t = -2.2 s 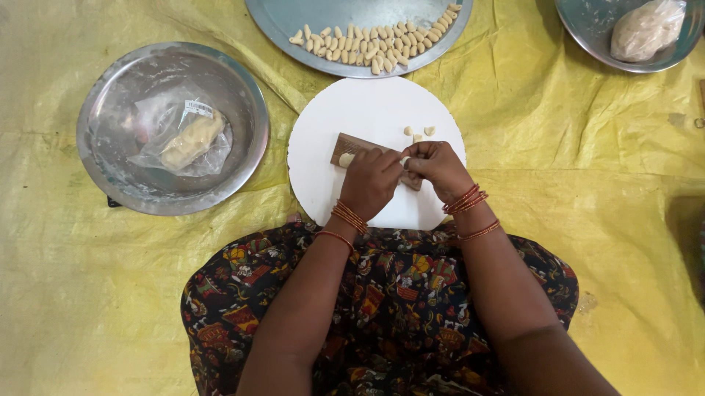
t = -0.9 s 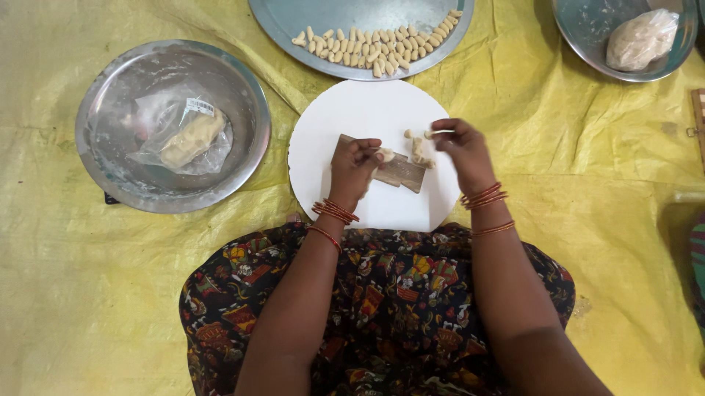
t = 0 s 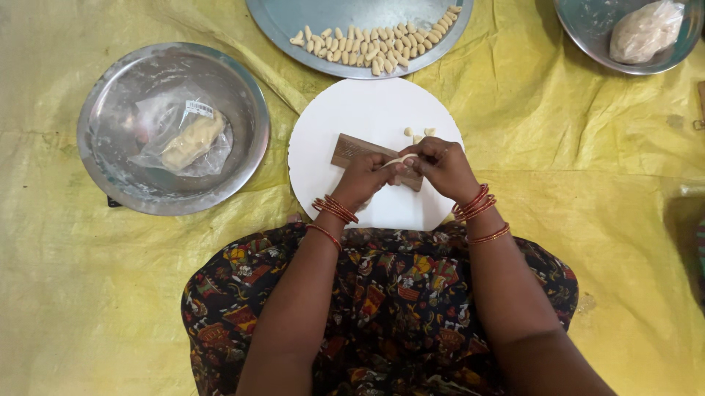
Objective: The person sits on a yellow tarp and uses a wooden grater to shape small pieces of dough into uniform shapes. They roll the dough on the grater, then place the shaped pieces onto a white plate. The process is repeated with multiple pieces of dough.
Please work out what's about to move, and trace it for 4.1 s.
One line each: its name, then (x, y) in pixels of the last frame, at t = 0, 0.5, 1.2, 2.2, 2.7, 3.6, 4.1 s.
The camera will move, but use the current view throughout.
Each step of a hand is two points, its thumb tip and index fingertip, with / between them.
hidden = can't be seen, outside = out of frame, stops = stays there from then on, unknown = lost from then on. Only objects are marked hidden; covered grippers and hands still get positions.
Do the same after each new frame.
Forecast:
strip of dough: (397, 161) (398, 166) (393, 163) (392, 164) (375, 143) (393, 168) (396, 163)
left hand: (402, 169)/(398, 174) (394, 164)/(390, 178) (398, 164)/(393, 169) (395, 167)/(396, 160) (373, 147)/(373, 136) (393, 163)/(397, 148) (392, 159)/(392, 165)
right hand: (408, 162)/(408, 155) (397, 180)/(390, 159) (400, 170)/(409, 162) (427, 146)/(422, 136) (450, 138)/(450, 124) (398, 174)/(395, 159) (403, 161)/(397, 155)

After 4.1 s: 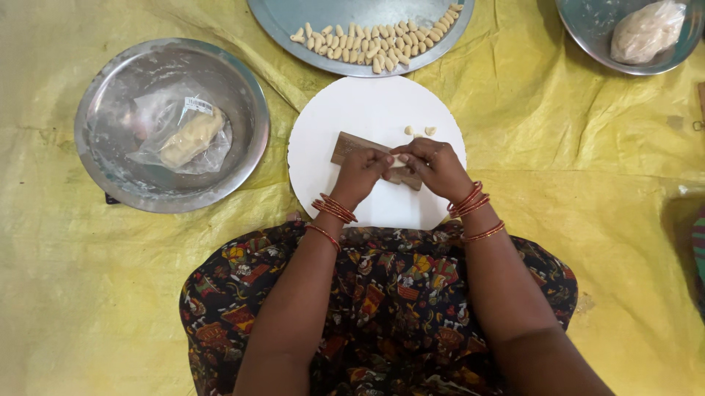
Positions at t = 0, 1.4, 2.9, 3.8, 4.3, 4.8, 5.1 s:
strip of dough: (397, 162) (399, 164) (398, 165) (386, 171) (394, 162) (388, 166) (381, 160)
left hand: (392, 157)/(392, 163) (393, 169)/(397, 162) (395, 162)/(393, 148) (393, 163)/(391, 169) (394, 162)/(392, 161) (400, 169)/(393, 162) (387, 158)/(387, 156)
right hand: (403, 159)/(397, 154) (412, 148)/(407, 149) (397, 177)/(393, 158) (398, 175)/(394, 157) (399, 166)/(401, 157) (410, 156)/(404, 156) (439, 134)/(435, 127)

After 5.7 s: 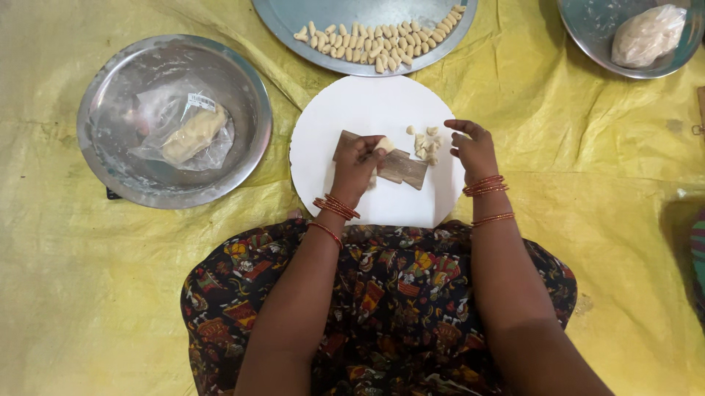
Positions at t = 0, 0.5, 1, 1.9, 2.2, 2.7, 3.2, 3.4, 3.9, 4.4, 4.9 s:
strip of dough: (382, 146) (393, 158) (399, 159) (387, 155) (392, 156) (397, 159) (385, 160) (403, 159) (371, 153) (373, 149) (395, 156)
left hand: (384, 151)/(385, 141) (392, 157)/(386, 153) (397, 156)/(396, 153) (400, 157)/(398, 152) (388, 152)/(388, 158) (394, 160)/(394, 163) (401, 164)/(396, 158) (400, 167)/(398, 165) (386, 152)/(380, 144) (384, 152)/(380, 142) (393, 158)/(392, 157)
right hand: (454, 139)/(448, 129) (395, 169)/(389, 148) (412, 149)/(408, 147) (410, 151)/(404, 145) (402, 167)/(398, 140) (400, 165)/(402, 154) (409, 158)/(405, 151) (413, 155)/(408, 151) (457, 127)/(454, 122) (445, 140)/(441, 120) (399, 164)/(394, 145)

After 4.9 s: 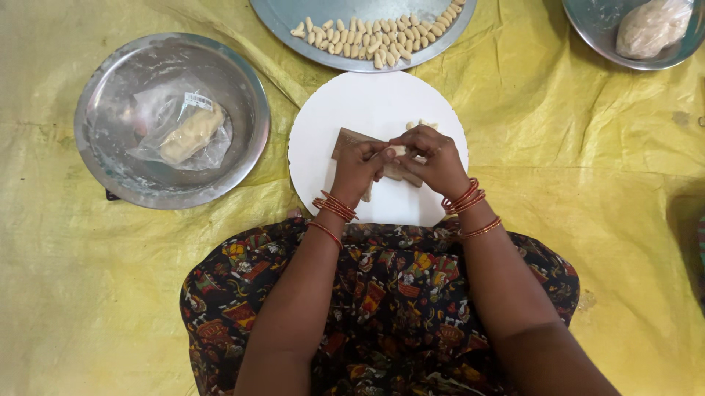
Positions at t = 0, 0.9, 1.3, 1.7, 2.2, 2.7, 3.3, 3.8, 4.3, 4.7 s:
strip of dough: (394, 151) (396, 154) (393, 161) (387, 152) (402, 152) (378, 151) (374, 144) (390, 154) (390, 153) (388, 160)
small dough piece: hidden hidden hidden hidden hidden (422, 126) (390, 120) stops
left hand: (393, 153)/(391, 152) (393, 151)/(395, 158) (394, 155)/(393, 165) (394, 154)/(392, 156) (400, 168)/(402, 161) (397, 149)/(388, 143) (371, 144)/(371, 135) (387, 151)/(387, 145) (385, 153)/(385, 161) (390, 153)/(390, 163)
right hand: (398, 160)/(393, 140) (396, 166)/(391, 141) (404, 164)/(401, 150) (400, 156)/(403, 147) (410, 154)/(405, 147) (435, 128)/(434, 119) (442, 130)/(439, 112) (397, 162)/(390, 143) (400, 161)/(389, 142) (402, 162)/(396, 148)

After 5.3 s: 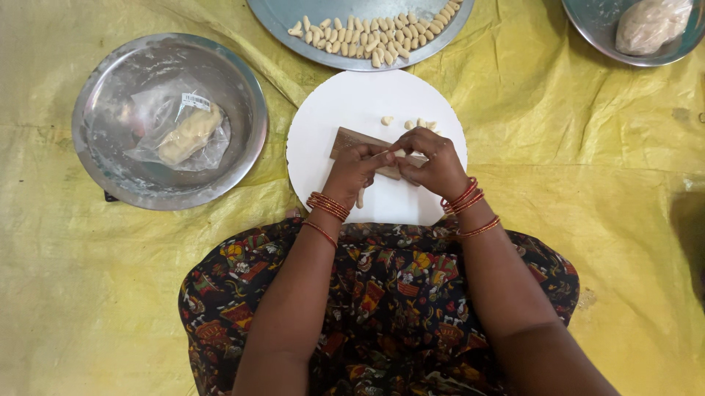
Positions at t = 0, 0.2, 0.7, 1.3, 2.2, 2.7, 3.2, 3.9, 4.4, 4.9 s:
strip of dough: (390, 155) (394, 156) (384, 153) (376, 151) (371, 147) (393, 156) (395, 157) (401, 152) (365, 147) (377, 155)
small dough piece: hidden hidden hidden (421, 132) (395, 122) stops
small dough piece: hidden hidden hidden hidden hidden hidden hidden hidden (424, 131) (390, 134)
left hand: (391, 156)/(390, 157) (392, 157)/(391, 161) (395, 155)/(392, 149) (384, 155)/(382, 141) (376, 153)/(378, 143) (389, 157)/(391, 160) (392, 159)/(391, 167) (397, 167)/(399, 164) (379, 143)/(376, 139) (381, 149)/(383, 145)
right hand: (398, 161)/(399, 151) (396, 162)/(401, 151) (404, 153)/(403, 147) (425, 133)/(425, 124) (438, 131)/(438, 104) (392, 164)/(386, 147) (390, 163)/(398, 152) (408, 153)/(401, 150) (431, 134)/(424, 126) (415, 142)/(409, 122)

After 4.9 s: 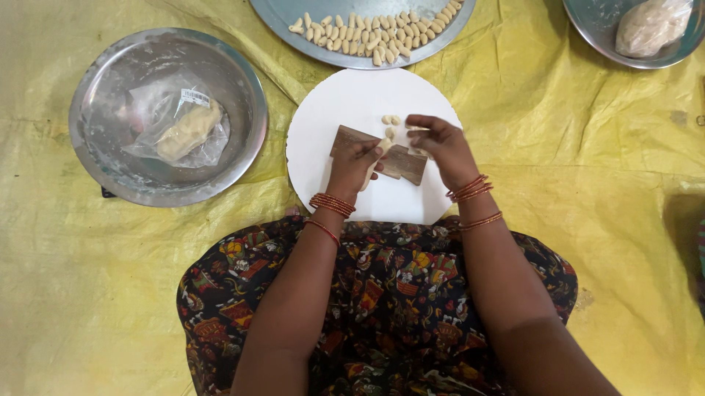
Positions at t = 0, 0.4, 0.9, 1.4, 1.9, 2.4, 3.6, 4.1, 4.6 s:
strip of dough: (377, 154) (390, 155) (385, 155) (380, 164) (389, 159) (394, 153) (359, 142) (387, 150) (389, 157)
left hand: (381, 148)/(383, 144) (391, 158)/(386, 153) (381, 148)/(384, 154) (386, 150)/(391, 159) (389, 153)/(390, 161) (389, 153)/(387, 160) (363, 142)/(365, 136) (386, 148)/(386, 141) (391, 145)/(396, 148)
right hand: (415, 141)/(409, 121) (395, 165)/(390, 150) (395, 159)/(389, 139) (398, 159)/(394, 146) (399, 163)/(394, 148) (394, 158)/(396, 147) (437, 135)/(429, 119) (396, 163)/(387, 133) (398, 156)/(405, 152)

